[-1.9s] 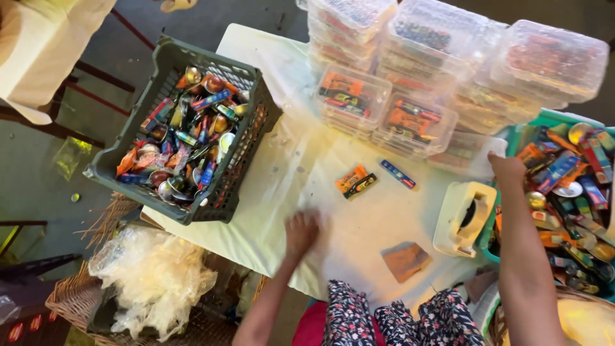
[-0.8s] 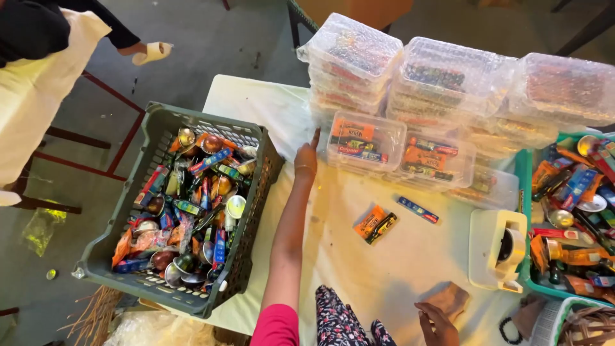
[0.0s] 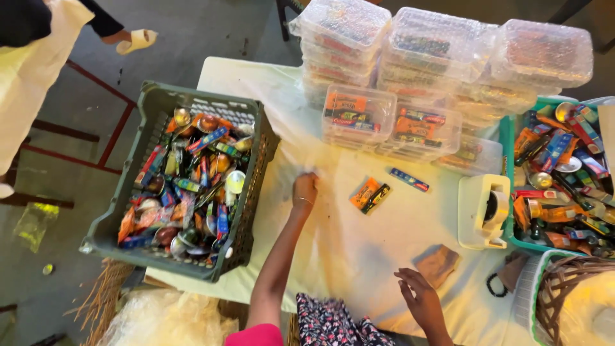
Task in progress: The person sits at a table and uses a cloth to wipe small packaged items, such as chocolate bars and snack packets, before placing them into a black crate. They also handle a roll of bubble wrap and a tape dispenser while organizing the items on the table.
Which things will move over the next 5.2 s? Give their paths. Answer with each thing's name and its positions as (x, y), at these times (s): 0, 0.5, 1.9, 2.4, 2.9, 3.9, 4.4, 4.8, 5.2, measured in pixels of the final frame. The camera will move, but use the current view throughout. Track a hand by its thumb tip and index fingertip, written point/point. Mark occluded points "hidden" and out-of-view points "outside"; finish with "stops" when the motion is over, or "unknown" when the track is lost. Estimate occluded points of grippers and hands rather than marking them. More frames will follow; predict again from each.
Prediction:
brown cloth: (437, 265) (437, 265) (442, 258) (445, 257) (448, 259) (437, 248) (414, 208) (389, 213) (399, 226)
black and yellow snack packet: (376, 199) (376, 199) (376, 199) (376, 199) (376, 199) (391, 214) (389, 219) (381, 221) (381, 231)
small clear plastic scrap: (315, 174) (88, 160) hidden hidden hidden hidden hidden hidden hidden
left hand: (311, 185)/(316, 180) (93, 170)/(90, 167) (386, 232)/(382, 211) (381, 248)/(383, 224) (378, 263)/(384, 243) (379, 249)/(379, 229) (376, 249)/(378, 233) (372, 243)/(374, 238) (374, 237)/(370, 234)
right hand: (402, 282)/(398, 273) (448, 294)/(445, 282) (422, 271)/(431, 249) (430, 265)/(439, 246) (436, 267)/(441, 249) (427, 248)/(424, 239) (397, 215)/(401, 194) (379, 231)/(374, 211) (396, 234)/(386, 231)

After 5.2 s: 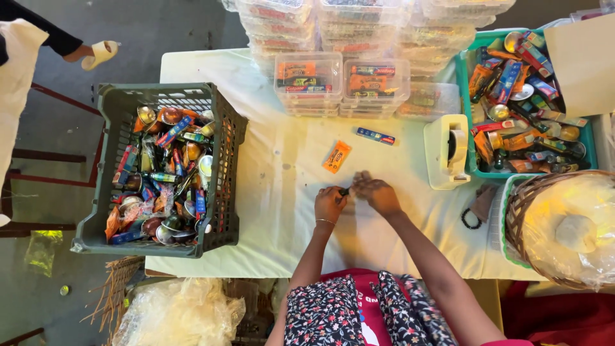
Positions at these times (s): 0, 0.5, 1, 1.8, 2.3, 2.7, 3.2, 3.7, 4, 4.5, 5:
brown cloth: (363, 183) (349, 190) (354, 192) (357, 185) (354, 186) (372, 179) (371, 175) (372, 174) (348, 188) (343, 186) (370, 184)
black and yellow snack packet: (347, 190) (355, 186) (354, 182) (345, 190) (344, 190) (349, 188) (347, 187) (347, 188) (356, 180) (354, 182) (351, 182)
left hand: (345, 198)/(341, 196) (340, 197)/(335, 184) stops
right hand: (364, 191)/(354, 190) (342, 202)/(340, 192) (345, 193)/(342, 189) (350, 190)/(348, 185) (347, 185)/(350, 189) (362, 180)/(359, 178) (361, 175)/(359, 175) (363, 175)/(362, 174) (343, 190)/(341, 190) (342, 191)/(343, 191) (359, 195)/(362, 186)

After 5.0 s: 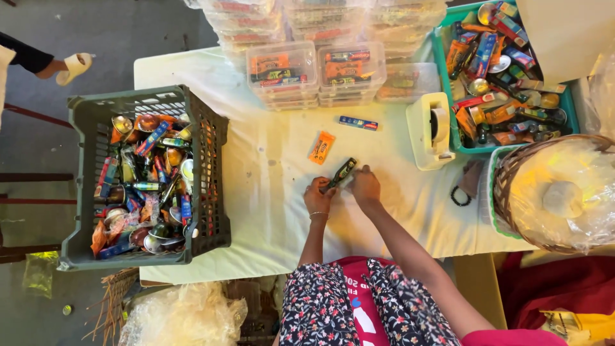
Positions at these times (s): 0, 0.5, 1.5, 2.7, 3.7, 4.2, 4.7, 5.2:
brown cloth: (361, 174) (338, 179) (343, 169) (349, 165) (367, 184) (429, 194) (407, 189) (393, 172)
black and yellow snack packet: (340, 174) (343, 169) (335, 179) (331, 183) (341, 181) (340, 176) (347, 178) (365, 186)
left hand: (336, 189)/(327, 179) (332, 188)/(324, 177) (334, 188)/(325, 178) (334, 189)/(325, 179) (328, 186)/(324, 179) (320, 179)/(322, 178) (325, 179)/(328, 186) (348, 181)/(348, 191)
right hand: (351, 186)/(354, 177) (333, 187)/(329, 177) (334, 177)/(334, 177) (340, 170)/(342, 171) (363, 191)/(357, 187) (433, 196)/(432, 183) (405, 193)/(401, 180) (381, 178)/(378, 171)

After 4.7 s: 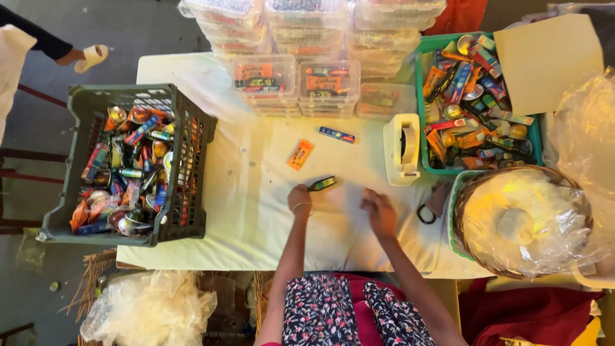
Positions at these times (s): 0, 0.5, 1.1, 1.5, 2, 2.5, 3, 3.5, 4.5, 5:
brown cloth: (371, 199) (360, 181) (359, 187) (350, 196) (365, 194) (367, 192) (357, 190) (343, 187) (343, 194) (348, 191)
black and yellow snack packet: (323, 184) (336, 193) (334, 196) (335, 196) (336, 196) (338, 195) (333, 196) (339, 193) (351, 188) (333, 203)
left hand: (301, 182)/(304, 190) (320, 186)/(320, 196) (322, 185)/(323, 197) (323, 186)/(322, 197) (322, 187)/(323, 200) (328, 195)/(325, 196) (327, 198)/(324, 196) (323, 196)/(321, 193) (329, 196)/(330, 200) (323, 201)/(327, 213)
right hand: (369, 203)/(366, 190) (348, 186)/(346, 179) (349, 192)/(347, 186) (337, 204)/(334, 194) (355, 199)/(349, 189) (355, 196)/(352, 186) (344, 199)/(338, 188) (340, 200)/(333, 197) (340, 208)/(333, 194) (347, 201)/(339, 192)

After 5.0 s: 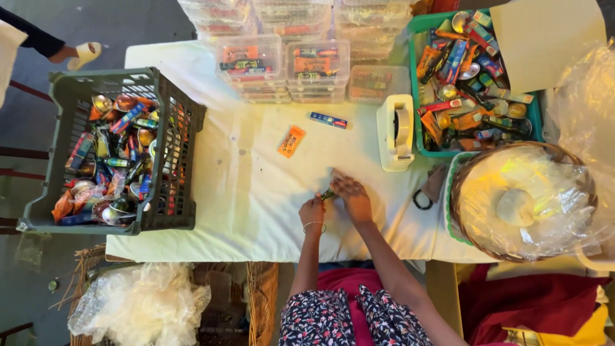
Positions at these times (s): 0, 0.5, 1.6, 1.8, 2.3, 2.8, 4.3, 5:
black and yellow snack packet: (329, 194) (350, 181) (345, 169) (344, 173) (342, 182) (335, 183) hidden (325, 195)
left hand: (318, 192)/(323, 204) (321, 191)/(324, 207) (314, 178)/(319, 187) (313, 182)/(317, 187) (312, 182)/(321, 188) (310, 183)/(320, 189) (315, 188)/(317, 188) (316, 184)/(318, 189)
right hand: (341, 192)/(333, 182) (326, 203)/(325, 192) (320, 202)/(314, 178) (332, 194)/(333, 174) (351, 183)/(342, 179) (349, 189)/(337, 179) (324, 203)/(320, 186) (336, 197)/(330, 177)

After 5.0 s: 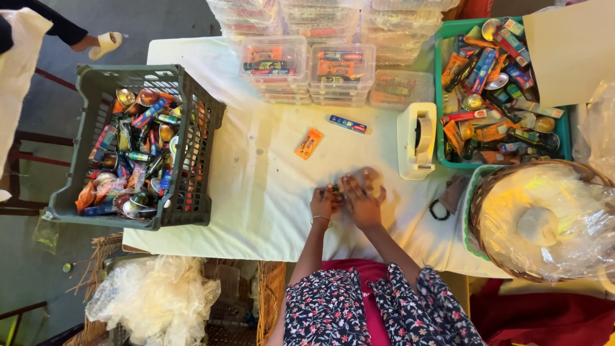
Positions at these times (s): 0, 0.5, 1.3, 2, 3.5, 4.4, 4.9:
brown cloth: (363, 184) (365, 181) (360, 188) (353, 185) (361, 196) (329, 186) (323, 182)
black and yellow snack packet: (337, 196) (338, 186) (333, 190) (327, 184) (336, 194) (313, 184) hidden
left hand: (330, 184)/(330, 189) (330, 181)/(330, 190) (327, 199)/(326, 192) (320, 193)/(318, 180) (326, 200)/(326, 192) (311, 184)/(312, 175) (307, 179)/(310, 180)
right hand: (349, 199)/(344, 178) (352, 196)/(348, 175) (356, 208)/(348, 184) (348, 202)/(340, 178) (351, 213)/(350, 190) (319, 199)/(311, 179) (302, 192)/(305, 175)

